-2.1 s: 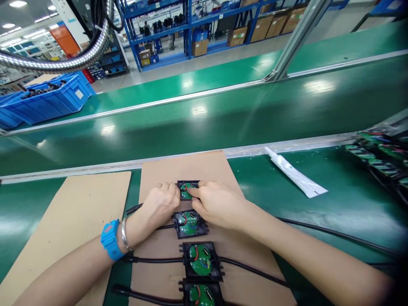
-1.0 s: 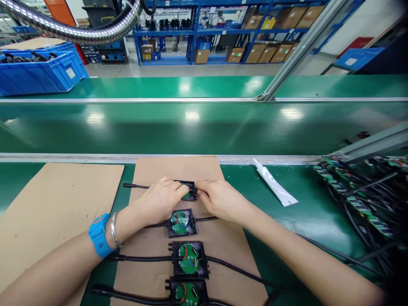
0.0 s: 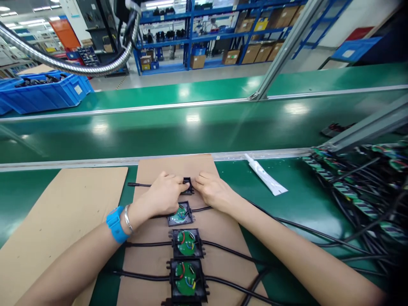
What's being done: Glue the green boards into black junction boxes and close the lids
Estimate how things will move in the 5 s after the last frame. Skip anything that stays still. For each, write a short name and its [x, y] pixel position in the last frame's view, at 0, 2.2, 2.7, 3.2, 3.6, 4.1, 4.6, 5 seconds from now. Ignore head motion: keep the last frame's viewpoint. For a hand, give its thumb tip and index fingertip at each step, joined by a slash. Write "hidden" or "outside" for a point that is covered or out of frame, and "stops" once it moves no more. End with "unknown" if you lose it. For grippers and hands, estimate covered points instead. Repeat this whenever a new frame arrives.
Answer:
bunch of assembled junction boxes with cables: [186, 238] [186, 192] [121, 164] [77, 145] stops
left hand: [179, 195]/[189, 190] [147, 188]/[156, 175] unknown

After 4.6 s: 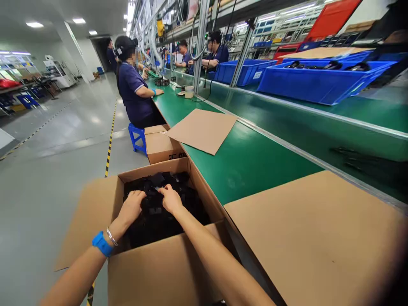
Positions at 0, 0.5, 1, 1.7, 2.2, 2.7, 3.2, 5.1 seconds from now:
black junction box: hidden [134, 193] [138, 171] hidden hidden hidden hidden hidden
left hand: [136, 205]/[147, 199] [139, 193]/[139, 191] [142, 175]/[143, 168] unknown
right hand: [160, 203]/[160, 195] [158, 217]/[158, 211] [191, 189]/[187, 184] unknown

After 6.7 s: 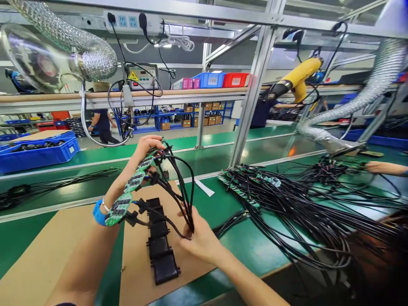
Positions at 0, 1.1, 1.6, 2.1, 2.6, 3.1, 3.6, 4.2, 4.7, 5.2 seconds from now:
round green circuit board with cables: [155, 154] hidden hidden [131, 188] [155, 205] [156, 202] stops
round green circuit board with cables: [145, 166] hidden hidden [120, 196] [159, 223] [159, 226] [158, 224] [157, 213] [155, 210] [155, 210]
round green circuit board with cables: [135, 181] hidden hidden [107, 200] [161, 238] [159, 233] [159, 233] [159, 233] [162, 236] [167, 223]
round green circuit board with cables: [124, 198] hidden hidden [93, 203] [162, 250] [158, 234] stops
round green circuit board with cables: [115, 215] hidden hidden [80, 211] [166, 270] hidden hidden hidden hidden hidden
left hand: [163, 163]/[161, 149] [96, 198]/[134, 190] [83, 224]/[127, 199] [141, 205]/[148, 200] [136, 236]/[144, 224] [141, 206]/[141, 212] [149, 225]/[149, 223] [143, 215]/[145, 217] [148, 236]/[151, 235] [153, 225]/[153, 229]

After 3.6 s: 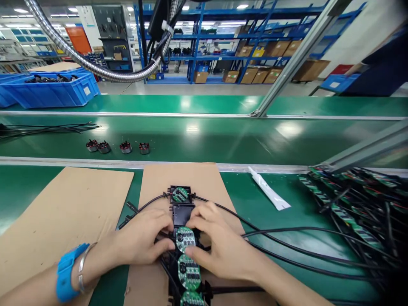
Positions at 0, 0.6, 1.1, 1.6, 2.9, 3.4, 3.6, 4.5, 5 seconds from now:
black junction box: [183, 276] [183, 276] [183, 276] [183, 276] [170, 285] [172, 279] [177, 276] stops
round green circuit board with cables: [186, 239] [184, 215] stops
round green circuit board with cables: [189, 271] [189, 271] [195, 278] [202, 245] [186, 242] stops
round green circuit board with cables: [193, 299] [193, 299] [193, 299] [193, 299] [176, 294] [173, 284] [179, 285] [180, 282] [180, 282]
left hand: [171, 239]/[171, 233] [163, 211]/[165, 212] [169, 258]/[173, 260] [177, 239]/[177, 244] [143, 280]/[143, 287] [140, 277]/[142, 286] [147, 266]/[152, 268] outside outside
right hand: [191, 244]/[190, 231] [201, 218]/[197, 214] [195, 285]/[203, 283] [227, 242]/[229, 250] [207, 295]/[199, 287] [198, 276]/[192, 273] [210, 282]/[202, 270] outside outside

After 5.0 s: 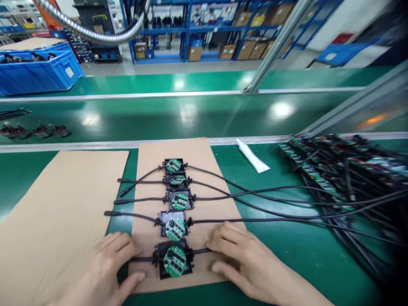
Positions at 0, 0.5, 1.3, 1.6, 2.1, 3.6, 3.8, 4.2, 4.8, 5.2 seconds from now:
black junction box: [173, 258] [171, 250] stops
white glue tube: [253, 157] [237, 153] [176, 139] [198, 123] [181, 143] [183, 144] [185, 142] [189, 153] [187, 157] [191, 158]
left hand: [138, 262]/[141, 253] [178, 190]/[181, 189] [181, 152]/[177, 161] [163, 156]/[170, 161] [159, 168]/[166, 167] [159, 168]/[165, 166] [161, 171]/[167, 168] [175, 214]/[184, 192] stops
right hand: [217, 249]/[212, 246] [229, 144]/[234, 154] [186, 146]/[167, 135] [178, 113]/[169, 116] [172, 126]/[174, 141] [170, 129]/[176, 144] [174, 126]/[179, 141] [178, 129]/[183, 148] [171, 136]/[181, 153] [175, 137]/[186, 153]

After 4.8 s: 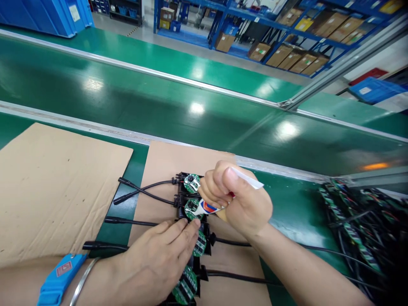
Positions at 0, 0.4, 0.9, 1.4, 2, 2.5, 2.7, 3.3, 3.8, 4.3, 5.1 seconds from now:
round green circuit board with cables: [199, 244] [199, 244] [199, 244] [199, 244] [193, 243] [193, 244] [194, 244] [194, 245] [190, 250] stops
round green circuit board with cables: [186, 286] [186, 286] [186, 286] [186, 286] hidden hidden hidden hidden [179, 292] outside outside
white glue tube: [226, 194] [235, 198] [229, 189] [225, 198] [231, 239] [240, 255] [248, 254] [240, 236] outside outside outside
left hand: [185, 265]/[201, 233] [184, 264]/[200, 235] [184, 265]/[200, 236] [184, 270]/[199, 236] [186, 303]/[200, 276] outside/[198, 273] outside/[198, 273] outside/[198, 280] outside outside outside
right hand: [226, 167]/[230, 195] [235, 172]/[242, 201] [229, 168]/[233, 194] [221, 173]/[223, 199] [248, 214]/[241, 243] [249, 228]/[248, 259] [259, 226]/[258, 260] [248, 219]/[249, 246] unknown

